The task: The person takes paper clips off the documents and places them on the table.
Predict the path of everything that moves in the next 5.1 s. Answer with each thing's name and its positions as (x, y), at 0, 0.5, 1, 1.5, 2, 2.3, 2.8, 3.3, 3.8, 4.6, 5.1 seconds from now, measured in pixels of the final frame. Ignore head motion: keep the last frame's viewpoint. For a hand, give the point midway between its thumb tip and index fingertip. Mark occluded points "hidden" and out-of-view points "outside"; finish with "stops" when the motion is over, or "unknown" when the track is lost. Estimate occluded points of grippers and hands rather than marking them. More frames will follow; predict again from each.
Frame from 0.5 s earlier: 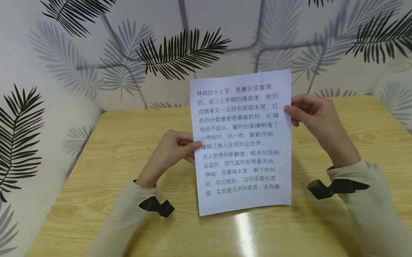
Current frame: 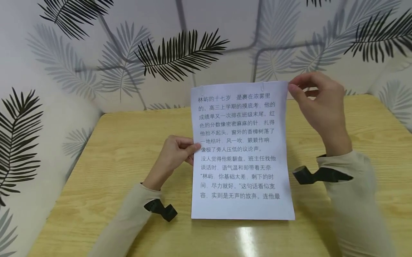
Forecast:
small metal paper clip: (262, 86) (260, 87) (258, 88) hidden hidden hidden (275, 84) (295, 96) (312, 124) (306, 152) (306, 158)
right hand: (285, 88) (269, 84) (258, 88) (258, 88) (262, 91) (265, 89) (277, 81) (296, 92) (308, 120) (301, 145) (303, 148)

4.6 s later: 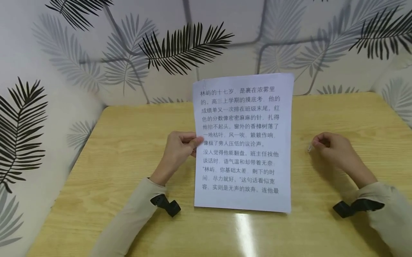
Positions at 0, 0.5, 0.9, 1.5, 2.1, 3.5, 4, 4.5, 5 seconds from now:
stack of printed white documents: (243, 142) (243, 142) (244, 143) (243, 142) (245, 145) (252, 149) (251, 147) (243, 139) (242, 137)
small metal paper clip: (310, 148) (310, 154) (315, 157) stops
right hand: (305, 142) (308, 145) (316, 128) (302, 102) (249, 90) (217, 90) (219, 89) (255, 71) (307, 93)

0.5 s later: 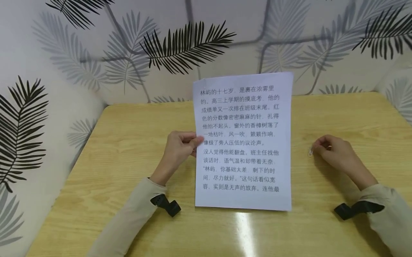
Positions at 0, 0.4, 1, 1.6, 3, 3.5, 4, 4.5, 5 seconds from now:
stack of printed white documents: (243, 141) (244, 142) (243, 141) (245, 145) (252, 148) (251, 147) (243, 139) (242, 136) (243, 135)
right hand: (307, 144) (315, 126) (301, 101) (248, 89) (217, 90) (219, 89) (254, 70) (306, 92) (317, 133)

